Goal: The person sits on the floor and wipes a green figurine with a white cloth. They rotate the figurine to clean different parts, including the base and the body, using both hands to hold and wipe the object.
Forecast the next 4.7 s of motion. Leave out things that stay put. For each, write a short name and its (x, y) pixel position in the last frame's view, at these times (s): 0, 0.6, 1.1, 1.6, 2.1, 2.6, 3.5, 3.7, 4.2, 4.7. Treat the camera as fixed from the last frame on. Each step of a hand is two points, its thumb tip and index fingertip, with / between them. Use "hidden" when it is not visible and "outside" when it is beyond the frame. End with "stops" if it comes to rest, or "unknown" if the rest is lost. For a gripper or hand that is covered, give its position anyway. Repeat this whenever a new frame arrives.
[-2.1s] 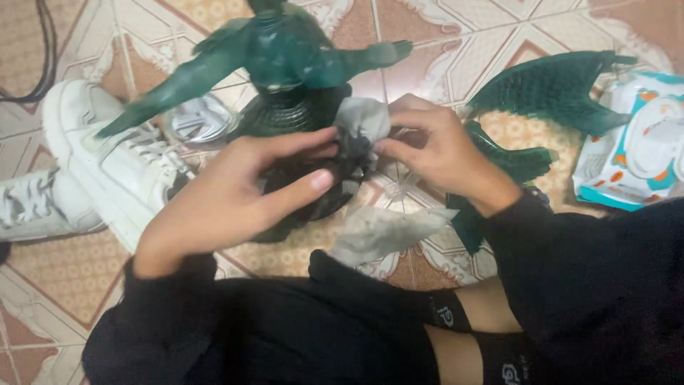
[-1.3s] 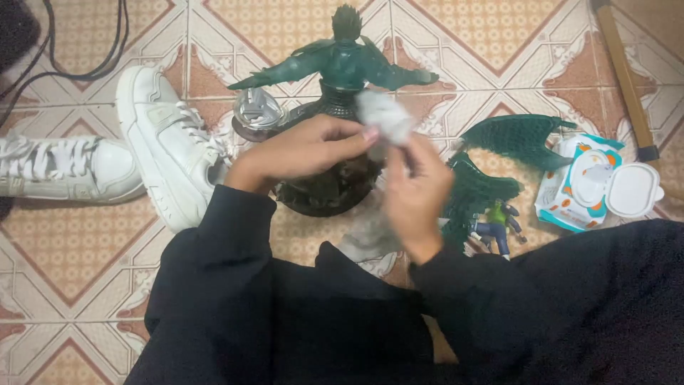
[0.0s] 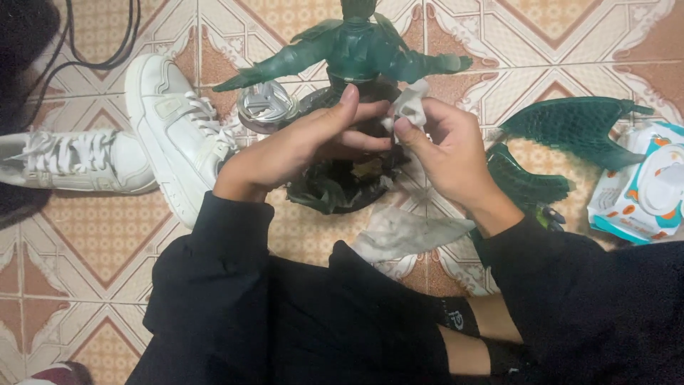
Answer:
white cloth wipe: (407, 108) (458, 117) (534, 199) (575, 299) (536, 222) (593, 294) (610, 240) (538, 303) (482, 191) (438, 216)
left hand: (354, 92)/(391, 102) (288, 130)/(337, 105) (434, 276)/(394, 211) (546, 326)/(544, 308) (458, 207)/(451, 209) (565, 304)/(564, 273) (649, 206)/(623, 185) (596, 194)/(588, 182) (450, 152)/(445, 129) (387, 143)/(387, 163)
right hand: (397, 119)/(391, 117) (486, 114)/(455, 101) (658, 186)/(579, 117) outside/(601, 189) (653, 229)/(660, 181) (624, 251)/(651, 205) outside/(647, 167) outside/(517, 276) outside (536, 240)/(499, 236)

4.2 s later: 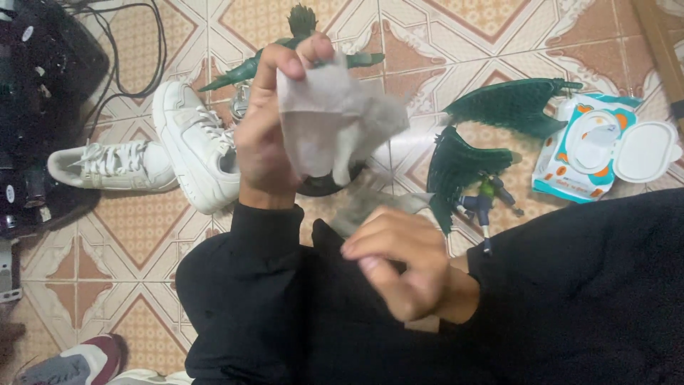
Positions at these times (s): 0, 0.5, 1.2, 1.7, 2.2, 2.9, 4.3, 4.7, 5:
white cloth wipe: (333, 118) (321, 142) (330, 160) (355, 156) (389, 143) (355, 58) (388, 60) (353, 92) (351, 102)
left hand: (306, 94)/(297, 79) (277, 95)/(277, 106) (314, 108)/(308, 112) (356, 110)/(361, 118) (376, 146)/(391, 131) (294, 112)/(287, 98) (300, 121)/(292, 99) (301, 119)/(291, 97) (303, 116)/(292, 95)
right hand: (365, 256)/(349, 261) (428, 174)/(404, 176) (409, 138)/(360, 124) (391, 158)/(387, 174) (399, 145)/(387, 152) (359, 63)/(341, 59) (398, 54)/(381, 62) (365, 108)/(375, 132) (362, 116)/(363, 129)

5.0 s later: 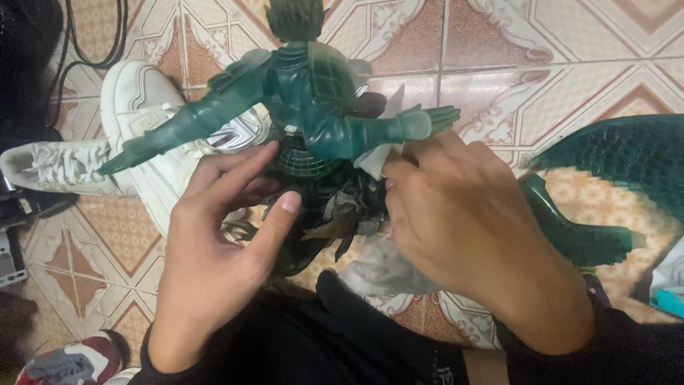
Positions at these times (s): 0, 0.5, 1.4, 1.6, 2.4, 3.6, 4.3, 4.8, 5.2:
white cloth wipe: (379, 148) (373, 153) (385, 145) (389, 150) (499, 73) (418, 138) (416, 147) stops
left hand: (292, 197)/(277, 144) (220, 174)/(260, 148) (143, 172)/(198, 161) (152, 173)/(199, 146) (167, 177)/(209, 145) (189, 177)/(224, 146) (198, 177)/(231, 147) (209, 176)/(237, 148) (207, 176)/(240, 149)
right hand: (395, 181)/(394, 191) (392, 164)/(416, 207) (418, 167)/(450, 196) (421, 165)/(449, 193) (512, 82)/(477, 67) (420, 134)/(408, 165) (426, 138)/(403, 164) (439, 156)/(438, 179) (435, 163)/(437, 170)

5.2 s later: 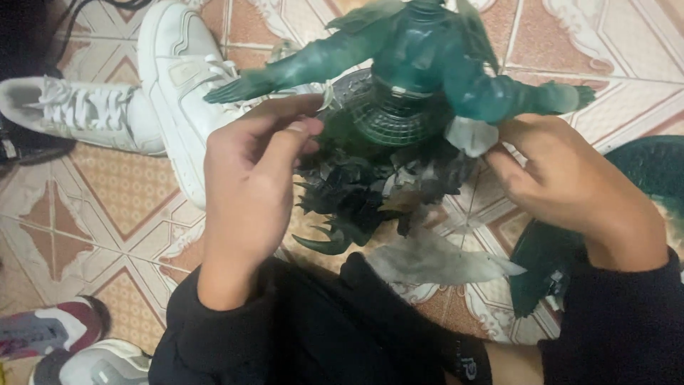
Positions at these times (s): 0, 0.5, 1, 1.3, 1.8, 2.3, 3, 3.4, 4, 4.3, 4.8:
white cloth wipe: (472, 135) (561, 116) (506, 138) (485, 135) (425, 151) (415, 162) (414, 157) (440, 146) (458, 140) (452, 143) (469, 128)
left hand: (297, 125)/(324, 104) (297, 123)/(326, 104) (322, 150)/(361, 151) (350, 155)/(386, 153) (389, 178)/(346, 205) (356, 209)/(333, 217) (358, 197)/(369, 213) (287, 175)/(286, 186) (237, 151)/(196, 150) (239, 147)/(204, 150) (251, 142)/(215, 146)
right hand: (494, 152)/(491, 160) (604, 112)/(576, 123) (552, 140)/(556, 148) (519, 159)/(541, 156) (479, 220)/(460, 181) (491, 235)/(478, 201) (487, 204)/(456, 169) (482, 196)/(451, 157) (495, 175)/(472, 148) (488, 192)/(469, 156) (522, 184)/(479, 134)

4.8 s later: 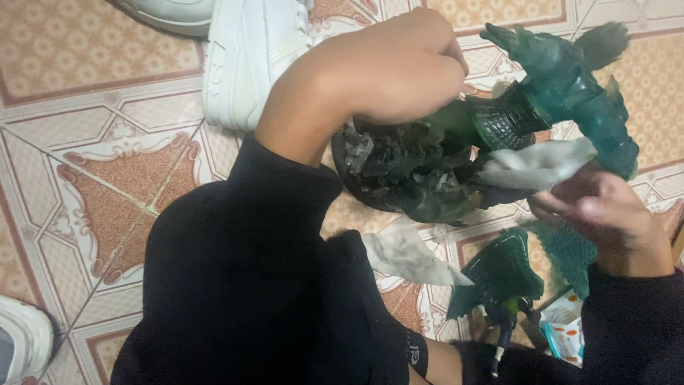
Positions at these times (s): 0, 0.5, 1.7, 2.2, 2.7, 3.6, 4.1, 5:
white cloth wipe: (537, 165) (546, 165) (500, 139) (471, 138) (482, 144) (454, 155) (453, 168) (452, 159)
left hand: (418, 86)/(413, 72) (410, 82)/(405, 66) (515, 82)/(501, 80) (434, 135)/(452, 103) (479, 102)/(478, 112) (436, 156)/(434, 160) (436, 166)/(442, 158) (430, 144)/(435, 142)
right hand: (559, 218)/(522, 172) (589, 175)/(547, 166) (496, 173)/(467, 171) (467, 183)/(445, 128) (609, 291)/(593, 280) (558, 307)/(540, 290) (561, 308)/(538, 289) (545, 296)/(531, 288)

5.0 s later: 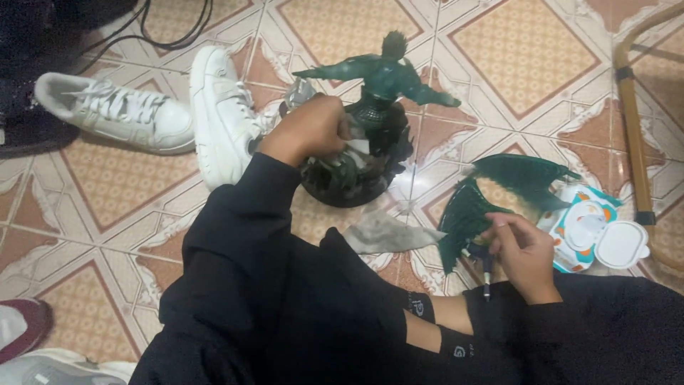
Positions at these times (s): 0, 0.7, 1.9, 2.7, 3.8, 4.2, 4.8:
white cloth wipe: (358, 148) (363, 154) (346, 131) (320, 114) (354, 116) (351, 108) (373, 109)
left hand: (340, 145)/(345, 143) (342, 146)/(352, 144) (325, 139)/(334, 136) (332, 141)/(330, 119) (363, 123)/(366, 125) (357, 131)/(363, 123) (366, 128)/(386, 104)
right hand: (499, 219)/(487, 218) (492, 219)/(481, 218) (487, 223)/(477, 220) (482, 225)/(473, 222) (479, 226)/(470, 224) stops

